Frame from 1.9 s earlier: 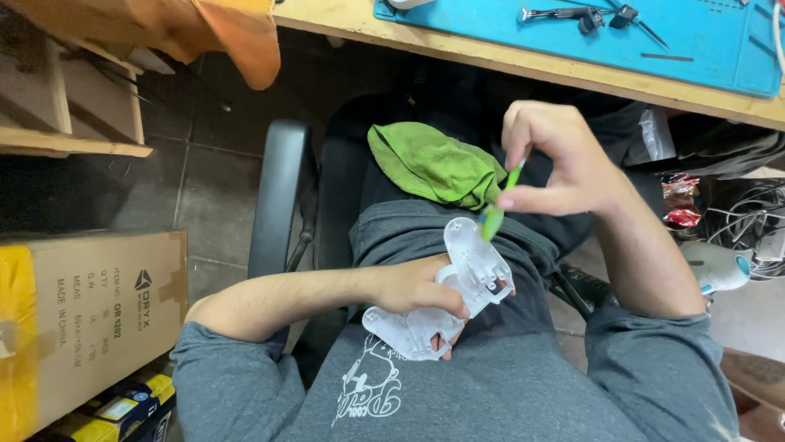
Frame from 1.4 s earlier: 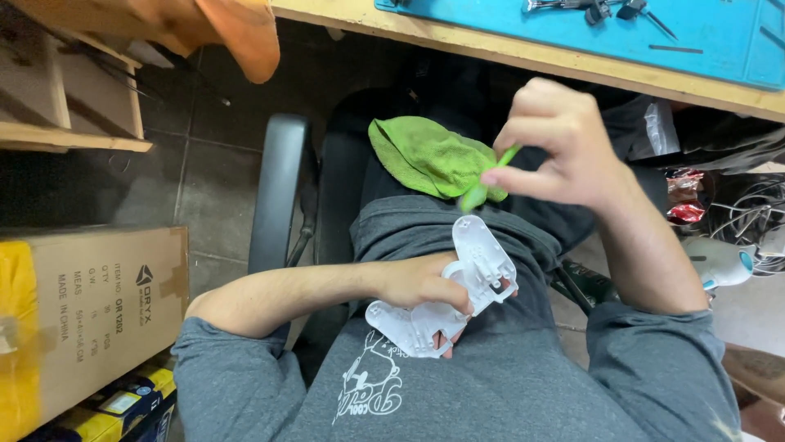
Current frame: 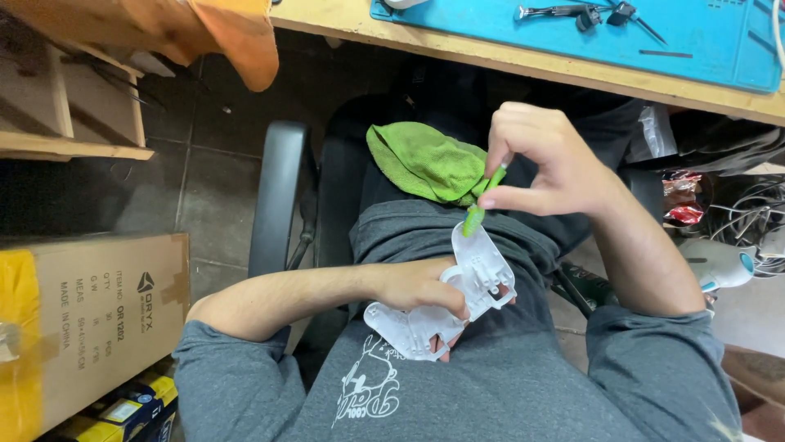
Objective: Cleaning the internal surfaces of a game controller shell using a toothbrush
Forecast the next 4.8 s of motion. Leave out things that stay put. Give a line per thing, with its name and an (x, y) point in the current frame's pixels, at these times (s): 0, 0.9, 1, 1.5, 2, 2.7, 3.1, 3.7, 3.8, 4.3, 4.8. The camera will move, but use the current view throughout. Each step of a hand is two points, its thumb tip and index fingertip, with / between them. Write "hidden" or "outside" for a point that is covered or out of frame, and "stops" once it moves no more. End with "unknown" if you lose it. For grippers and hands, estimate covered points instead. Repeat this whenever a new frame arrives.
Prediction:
white game controller shell: (449, 300) (444, 297) (444, 296) (443, 295) (440, 290) (424, 243) (423, 244) (422, 236) (420, 235) (408, 224) (390, 207)
green toothbrush: (492, 187) (506, 207) (520, 177) (515, 200) (541, 229) (507, 180) (497, 196) (497, 188) (503, 184) (483, 195) (498, 183)
left hand: (472, 317)/(454, 322) (465, 312)/(494, 300) (465, 310)/(480, 309) (462, 310)/(462, 317) (458, 306)/(458, 318) (445, 244)/(456, 273) (447, 241)/(454, 267) (444, 234)/(460, 188) (444, 233)/(454, 176) (439, 226)/(432, 168) (417, 179)/(447, 188)
right hand: (468, 203)/(490, 181) (475, 230)/(514, 202) (486, 188)/(538, 169) (488, 226)/(523, 194) (524, 264)/(545, 224) (472, 197)/(523, 171) (460, 209)/(511, 194) (461, 200)/(513, 190) (471, 197)/(524, 179) (451, 191)/(502, 201) (476, 183)/(515, 179)

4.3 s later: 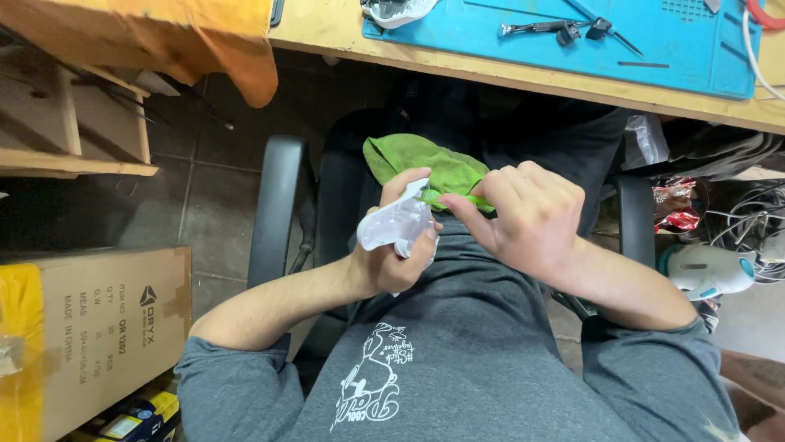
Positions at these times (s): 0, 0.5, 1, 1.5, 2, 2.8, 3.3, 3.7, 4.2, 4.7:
white game controller shell: (402, 230) (384, 212) (390, 211) (392, 203) (354, 216) (335, 180) (325, 189) (326, 189) (329, 175) (313, 170)
green toothbrush: (473, 200) (487, 188) (460, 222) (461, 223) (451, 209) (432, 229) (429, 235) (433, 236) (445, 241) (450, 237)
left hand: (432, 231)/(424, 175) (408, 184)/(438, 193) (413, 182)/(438, 209) (421, 183)/(442, 206) (383, 214)/(356, 148) (347, 166)/(334, 114) (353, 177)/(319, 122) (354, 178)/(320, 125) (336, 156)/(360, 143) (320, 152)/(326, 120)
right hand: (442, 197)/(492, 205) (467, 188)/(504, 184) (437, 229)/(463, 223) (438, 228)/(466, 223) (443, 215)/(464, 207) (429, 233)/(446, 226) (425, 244)/(446, 238) (430, 246)/(448, 238) (447, 240)/(455, 237) (451, 236)/(463, 236)

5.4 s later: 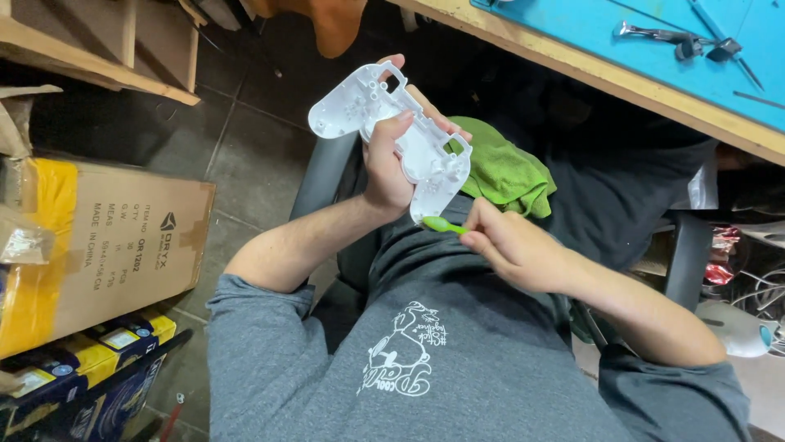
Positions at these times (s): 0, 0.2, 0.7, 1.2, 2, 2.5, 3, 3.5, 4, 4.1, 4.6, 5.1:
white game controller shell: (399, 138) (398, 130) (454, 178) (473, 219) (479, 221) (477, 228) (480, 240) (483, 282) (480, 292) stops
green toothbrush: (469, 232) (496, 260) (505, 217) (503, 215) (521, 195) (515, 209) (524, 194) (520, 226) (535, 225) (548, 213) (545, 218) (552, 216)
left hand: (409, 120)/(405, 59) (407, 113)/(405, 53) (460, 129)/(488, 122) (503, 168)/(494, 244) (486, 163)/(489, 242) (479, 156)/(498, 253) (472, 165)/(545, 233) (506, 303)/(532, 295) (492, 316)/(545, 309) (494, 316)/(550, 304) stops
right hand: (462, 235)/(473, 238) (497, 265)/(511, 260) (513, 220)/(517, 211) (502, 211)/(521, 208) (523, 186)/(538, 191) (516, 203)/(529, 205) (527, 187)/(537, 189) (521, 222)/(534, 216) (537, 219)/(557, 222) (555, 206)/(568, 204) (543, 216)/(571, 217) (557, 210)/(581, 213)

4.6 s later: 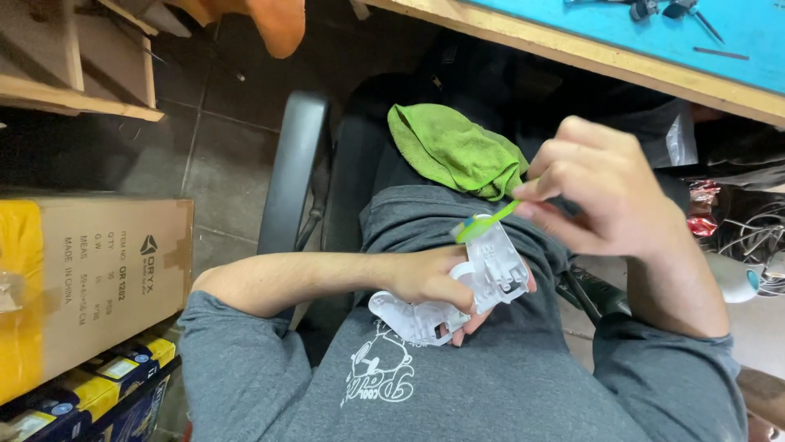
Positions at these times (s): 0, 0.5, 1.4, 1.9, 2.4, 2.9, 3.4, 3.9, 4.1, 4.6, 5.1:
white game controller shell: (457, 287) (458, 285) (456, 285) (452, 263) (449, 274) (447, 274) (437, 279) (435, 289) (441, 264) (444, 248) (442, 241)
green toothbrush: (512, 207) (518, 204) (526, 224) (513, 210) (589, 164) (553, 205) (532, 225) (528, 241) (545, 193) (522, 185) (517, 178)
left hand: (470, 310)/(527, 296) (473, 310)/(531, 291) (473, 308)/(500, 311) (472, 280)/(509, 232) (471, 287)/(517, 272) (466, 291)/(514, 280) (462, 295)/(504, 303) (452, 309)/(494, 329) (460, 274)/(506, 279) (463, 265)/(506, 242) (464, 253)/(506, 232)
right hand: (509, 206)/(537, 203) (522, 198)/(546, 198) (525, 218)/(566, 228) (512, 210)/(540, 212) (599, 161)/(613, 162) (553, 208)/(569, 208) (536, 225)/(552, 221) (533, 240)/(556, 232) (543, 186)/(583, 193) (521, 183)/(549, 182) (514, 175)/(547, 178)

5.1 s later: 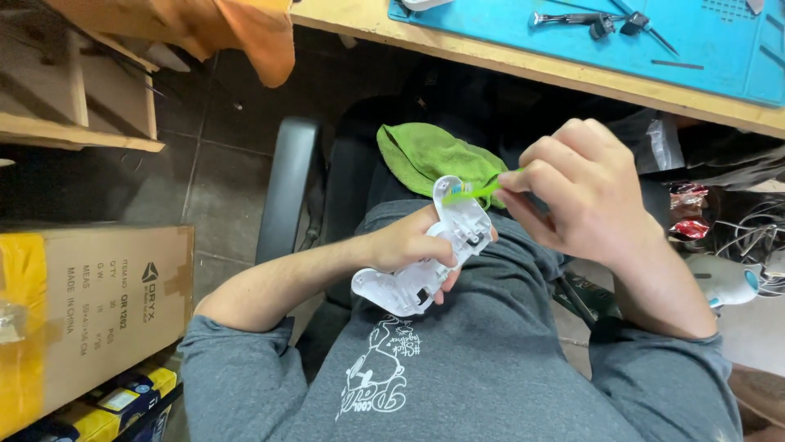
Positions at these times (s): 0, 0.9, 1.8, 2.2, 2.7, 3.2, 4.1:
white game controller shell: (430, 252) (429, 236) (422, 230) (415, 221) (424, 228) (424, 222) (427, 197)
green toothbrush: (494, 188) (499, 181) (497, 192) (504, 189) (476, 196) (493, 180) (539, 178)
left hand: (452, 262)/(492, 240) (453, 239)/(454, 247) (436, 235)/(462, 179) (400, 192)/(449, 164) (421, 178)/(473, 178) (430, 179)/(466, 171) (404, 149)/(468, 131)
right hand: (491, 185)/(522, 186) (502, 181)/(525, 178) (502, 192)/(521, 189) (511, 183)/(528, 187) (471, 196)/(494, 196) (488, 178)/(512, 185) (541, 182)/(559, 176)

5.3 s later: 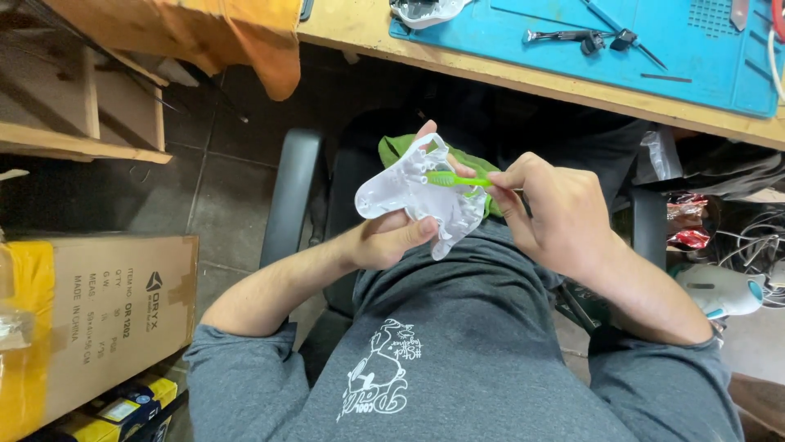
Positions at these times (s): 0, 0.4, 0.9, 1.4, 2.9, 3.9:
white game controller shell: (424, 196) (406, 188) (393, 178) (380, 183) (393, 268) (406, 261)
green toothbrush: (487, 182) (474, 207) (462, 215) (435, 245) (471, 244) (474, 242)
left hand: (438, 219)/(468, 192) (415, 215)/(425, 127) (365, 168)/(428, 145) (343, 167)/(411, 136) (436, 277)/(406, 287) (451, 267)/(420, 251)
right hand: (497, 186)/(500, 184) (485, 210)/(489, 206) (475, 224)/(476, 220) (451, 251)/(450, 250) (486, 248)/(481, 241) (493, 239)/(485, 236)

